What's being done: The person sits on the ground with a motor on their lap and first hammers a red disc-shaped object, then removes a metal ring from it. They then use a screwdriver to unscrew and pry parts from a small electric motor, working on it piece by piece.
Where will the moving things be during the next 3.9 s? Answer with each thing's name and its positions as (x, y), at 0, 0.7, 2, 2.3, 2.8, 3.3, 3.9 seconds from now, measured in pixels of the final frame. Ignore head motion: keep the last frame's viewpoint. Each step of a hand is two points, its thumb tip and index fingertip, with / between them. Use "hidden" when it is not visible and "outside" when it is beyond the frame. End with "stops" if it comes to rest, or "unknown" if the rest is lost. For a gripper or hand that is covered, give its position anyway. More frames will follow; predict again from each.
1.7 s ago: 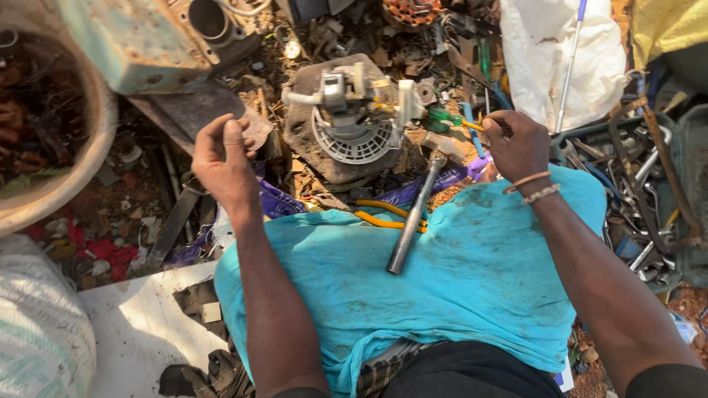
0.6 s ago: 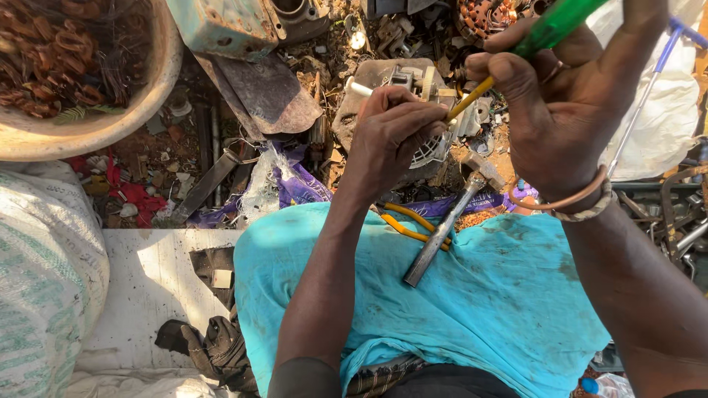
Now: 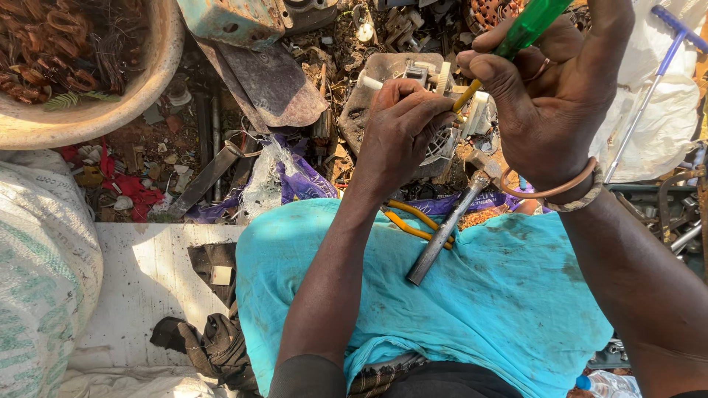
green-handled screwdriver with yellow shaft: (500, 55) (484, 75) (471, 65) (467, 65) (468, 64) (476, 56) (461, 70)
left hand: (452, 119)/(452, 102) (424, 99)/(425, 59) (448, 117)/(454, 108) (451, 122)/(456, 110) (454, 120)/(457, 106) (453, 119)/(454, 105) (433, 105)/(437, 72)
right hand: (484, 62)/outside outside/(506, 27) outside/(504, 25) outside/(493, 28) outside/(495, 12) outside/(515, 27) outside/(494, 30)

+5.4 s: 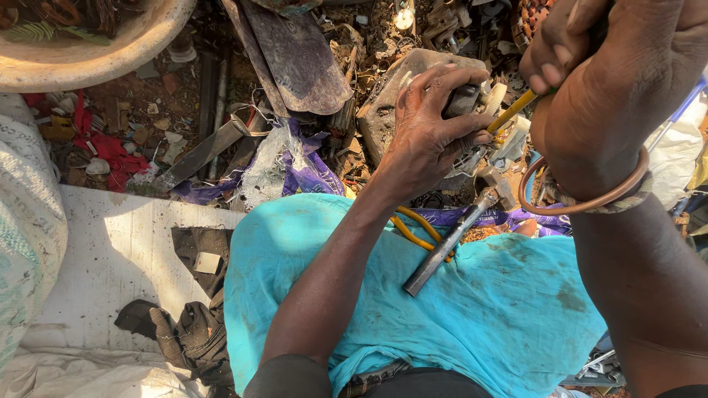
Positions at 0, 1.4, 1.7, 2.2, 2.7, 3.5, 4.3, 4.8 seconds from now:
green-handled screwdriver with yellow shaft: (531, 96) (518, 123) (509, 106) (534, 105) (526, 112) (497, 122) (494, 134) (523, 117)
left hand: (487, 147)/(493, 129) (463, 111)/(473, 76) (466, 111)/(475, 73) (463, 111)/(477, 76) (467, 115)/(478, 77) (461, 110)/(472, 76) (450, 111)/(471, 80) (445, 101)/(459, 69)
right hand: outside/(589, 76) (644, 38)/(576, 97) (610, 23)/(556, 86) (634, 21)/(578, 74) (644, 9)/(578, 82) (600, 4)/(557, 86) (620, 50)/(578, 106) (604, 7)/(546, 86)

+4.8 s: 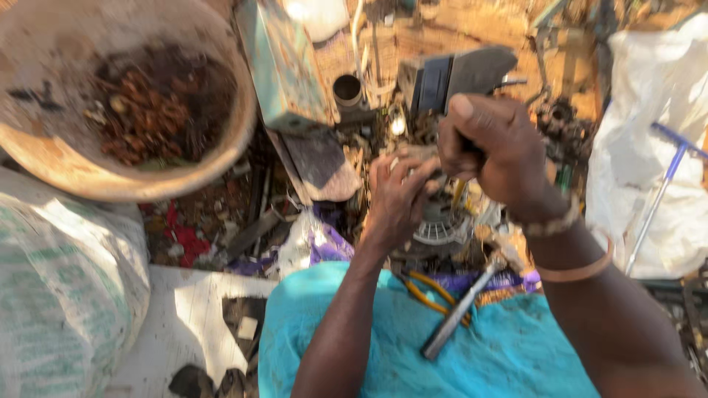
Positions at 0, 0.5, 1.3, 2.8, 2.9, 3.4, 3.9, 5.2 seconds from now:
green-handled screwdriver with yellow shaft: (459, 190) (472, 187) (473, 171) (465, 199) (464, 198) (459, 194) hidden (463, 153)
left hand: (432, 182)/(438, 158) (435, 182)/(440, 162) (433, 183)/(440, 159) (434, 185)/(439, 163) (431, 188)/(437, 162) (432, 187)/(440, 163) (419, 196)/(429, 180) (436, 187)/(444, 165)
right hand: (482, 124)/(474, 169) (499, 116)/(479, 153) (491, 128)/(461, 147) (498, 126)/(477, 153) (466, 149)/(461, 184) (446, 111)/(447, 163) (436, 120)/(425, 155) (479, 98)/(453, 132)

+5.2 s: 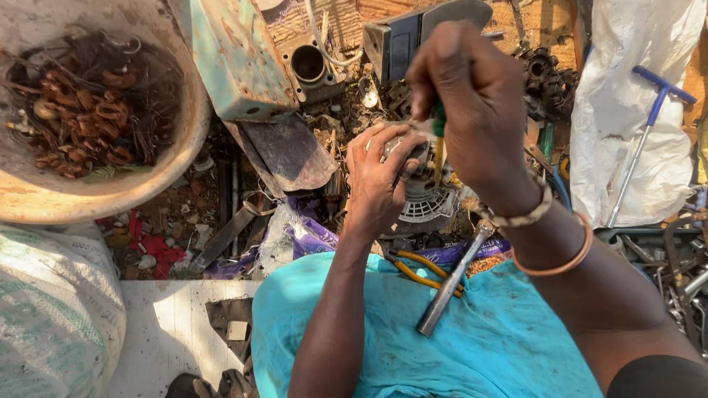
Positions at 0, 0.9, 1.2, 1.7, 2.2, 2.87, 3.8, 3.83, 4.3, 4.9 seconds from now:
green-handled screwdriver with yellow shaft: (439, 130) (442, 156) (449, 134) (466, 140) (482, 147) (480, 143) (474, 145) (474, 145) (472, 142) (462, 139)
small grey electric motor with white plastic fittings: (420, 179) (421, 179) (422, 177) (424, 177) (423, 176) (429, 172) stops
left hand: (415, 163)/(421, 139) (418, 159)/(424, 137) (421, 160)/(425, 138) (420, 158)/(425, 137) (422, 159)/(427, 138) (447, 180)/(451, 172) (450, 187)/(450, 179) stops
right hand: (451, 66)/(426, 106) (449, 54)/(439, 129) (425, 125)/(460, 109) (485, 153)/(481, 110) (516, 148)/(522, 115) (492, 142)/(532, 124) (486, 143)/(514, 115) (486, 143)/(514, 115) (482, 143)/(495, 107) (484, 149)/(463, 103)

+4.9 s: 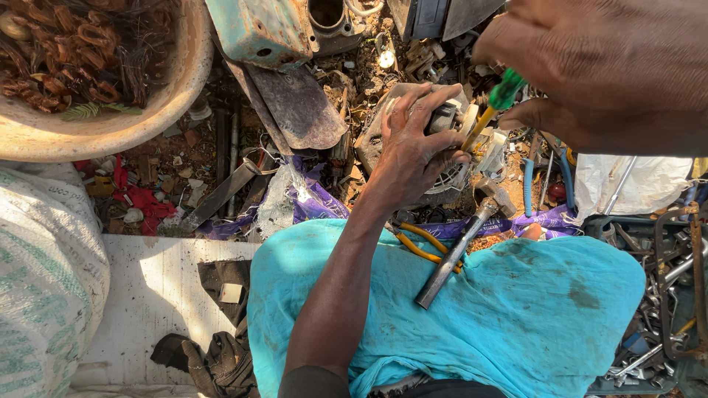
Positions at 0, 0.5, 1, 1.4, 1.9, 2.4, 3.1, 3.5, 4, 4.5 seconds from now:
green-handled screwdriver with yellow shaft: (496, 105) (504, 119) (484, 112) (508, 112) (501, 125) (595, 194) (555, 184) (548, 185) (545, 177) (542, 200)
small grey electric motor with white plastic fittings: (448, 142) (448, 142) (449, 142) (446, 139) (443, 141) (442, 140) (437, 138) (438, 139) (436, 149) (436, 149)
left hand: (466, 165)/(466, 152) (468, 167)/(468, 153) (475, 164)/(471, 151) (478, 164)/(467, 147) (444, 178)/(447, 153) (454, 164)/(442, 158) (446, 158)/(436, 153) (447, 152)/(432, 150) (185, 238)/(186, 237) outside
right hand: (518, 118)/(503, 64) (510, 124)/(537, 84) (490, 129)/(470, 64) (487, 136)/(497, 90) (470, 147)/(478, 121) (557, 201)/(564, 188) (531, 200)/(538, 182) (525, 200)/(530, 184) (521, 191)/(529, 177) (545, 195)/(542, 183)

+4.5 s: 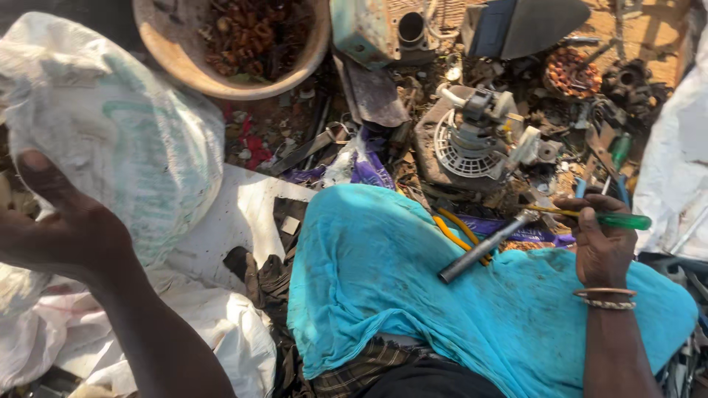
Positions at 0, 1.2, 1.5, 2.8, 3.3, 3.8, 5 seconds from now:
green-handled screwdriver with yellow shaft: (586, 217) (520, 71) (513, 70) (511, 77) hidden hidden (520, 76)
left hand: (99, 160)/(70, 150) (487, 130)/(496, 120) (493, 129)/(498, 118) (491, 139)/(498, 123) (492, 133)/(497, 118) (495, 127)/(502, 113) (499, 128)/(504, 112)
right hand: (589, 211)/(589, 201) (541, 68)/(557, 38) (528, 64)/(535, 50) (549, 11)/(540, 36) unknown

